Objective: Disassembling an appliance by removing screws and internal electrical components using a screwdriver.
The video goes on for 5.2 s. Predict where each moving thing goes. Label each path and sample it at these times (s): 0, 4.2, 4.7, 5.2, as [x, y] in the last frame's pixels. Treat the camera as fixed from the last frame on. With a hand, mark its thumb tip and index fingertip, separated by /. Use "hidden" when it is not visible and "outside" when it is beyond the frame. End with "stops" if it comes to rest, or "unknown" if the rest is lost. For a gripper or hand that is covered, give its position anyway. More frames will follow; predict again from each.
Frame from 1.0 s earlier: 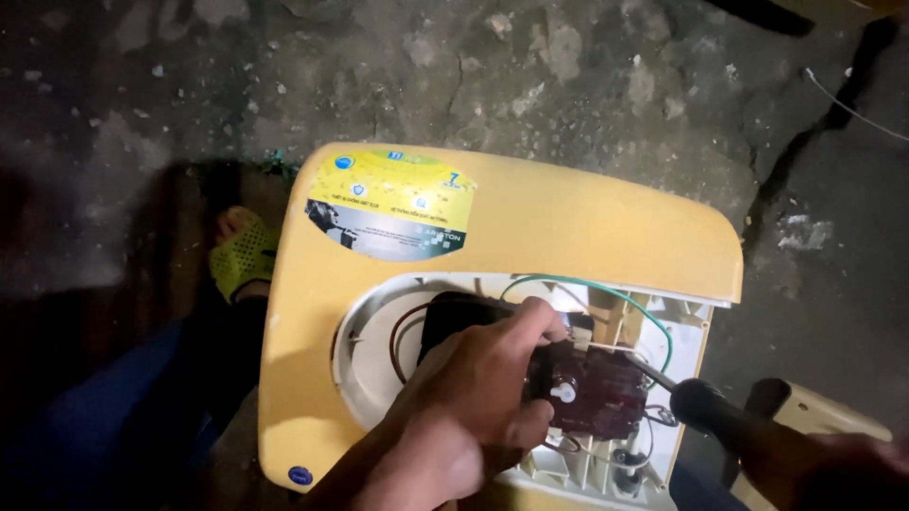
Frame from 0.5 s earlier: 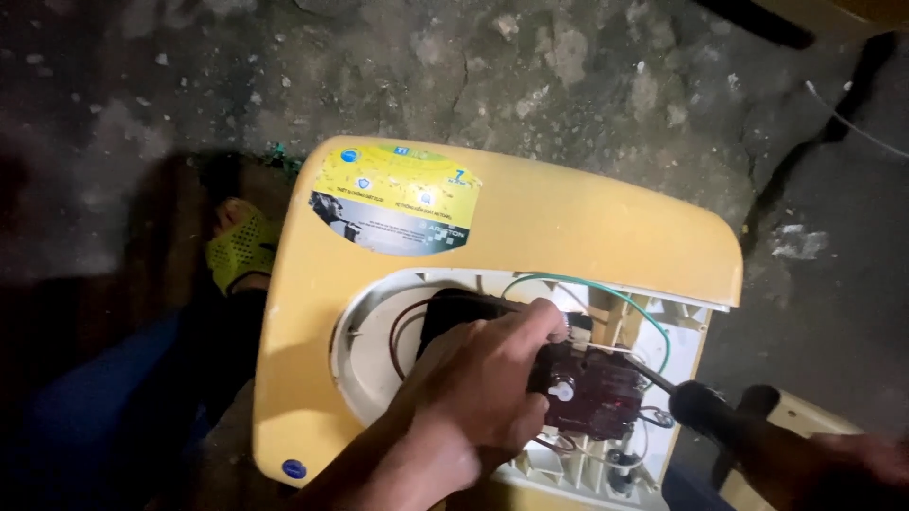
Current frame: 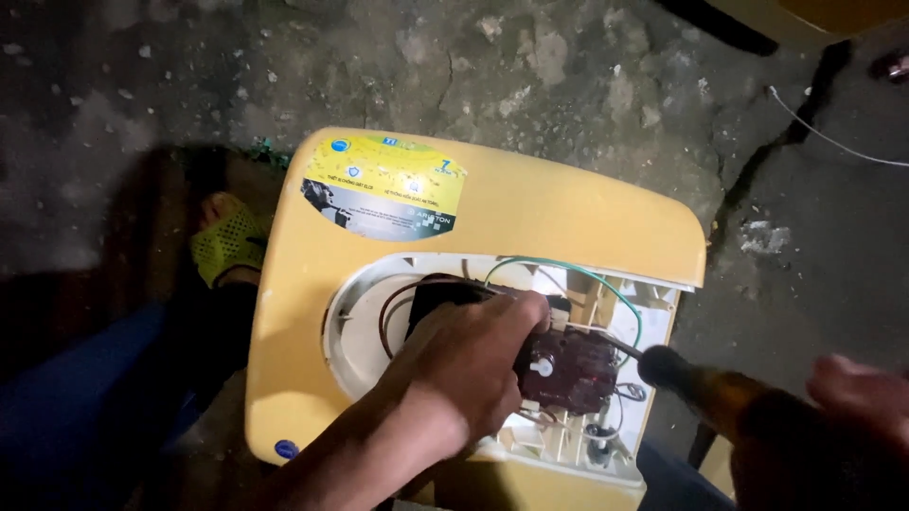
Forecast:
left hand: [496, 375]/[536, 334] [497, 343]/[502, 328] [546, 378]/[524, 330] [610, 438]/[587, 355]

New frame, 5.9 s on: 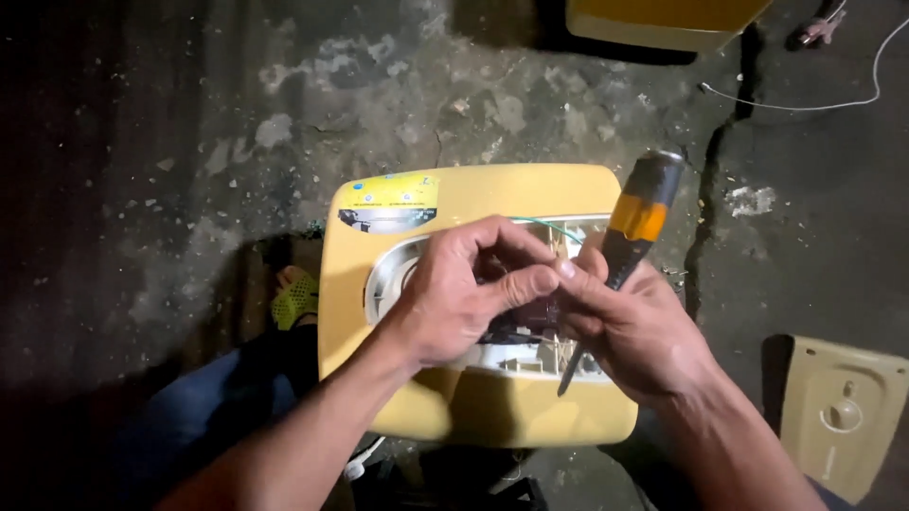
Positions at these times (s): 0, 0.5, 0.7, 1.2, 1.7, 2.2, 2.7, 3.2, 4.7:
black and orange screwdriver: [626, 244] [715, 228] [736, 234] [722, 242] [725, 245] [714, 242] [718, 241] [609, 262] [706, 239]
small metal screw: [555, 261] hidden hidden hidden hidden hidden hidden hidden [471, 225]
left hand: [554, 287]/[549, 269] [493, 272]/[493, 263] [444, 243]/[442, 232] [470, 313]/[479, 308] [469, 328]/[468, 294] [480, 336]/[488, 299] [477, 347]/[483, 306] [481, 298]/[480, 303] [462, 235]/[467, 209]
right hand: [569, 273]/[595, 290] [696, 204]/[667, 253] [719, 196]/[685, 240] [709, 206]/[680, 263] [697, 218]/[671, 263] [677, 219]/[661, 261] [703, 217]/[641, 259] [551, 271]/[560, 263] [660, 232]/[653, 211]

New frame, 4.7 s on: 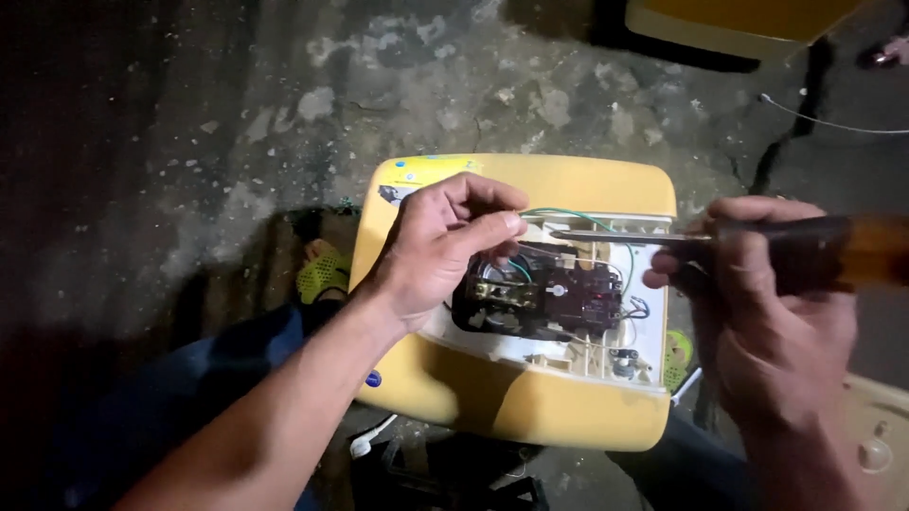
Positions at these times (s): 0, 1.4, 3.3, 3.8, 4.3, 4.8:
black and orange screwdriver: [795, 253] [773, 243] hidden hidden hidden [717, 332]
small metal screw: [523, 217] [542, 220] hidden hidden hidden hidden
right hand: [742, 240]/[733, 217] [700, 233]/[705, 205] unknown

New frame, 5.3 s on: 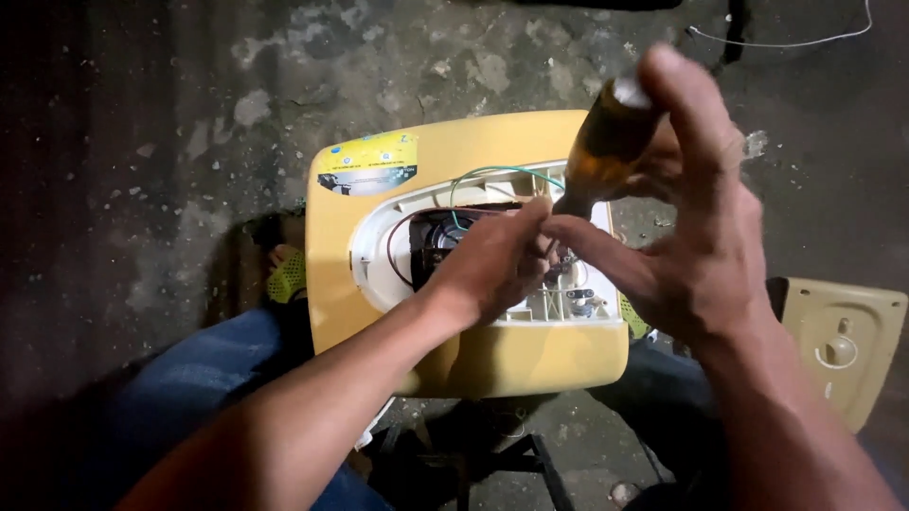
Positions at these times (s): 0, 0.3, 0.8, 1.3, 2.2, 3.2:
black and orange screwdriver: [589, 173] [584, 226] [601, 245] [603, 248] [572, 248] [590, 305]
left hand: [543, 199]/[558, 243] [550, 268]/[560, 231] [550, 279]/[591, 234] [547, 281]/[576, 237] [530, 274]/[543, 259] [540, 286]/[557, 279]
right hand: [548, 224]/[666, 79] [595, 262]/[623, 177] [608, 273]/[626, 196] [598, 290]/[611, 217] [604, 253]/[618, 246] [558, 305]/[591, 310]

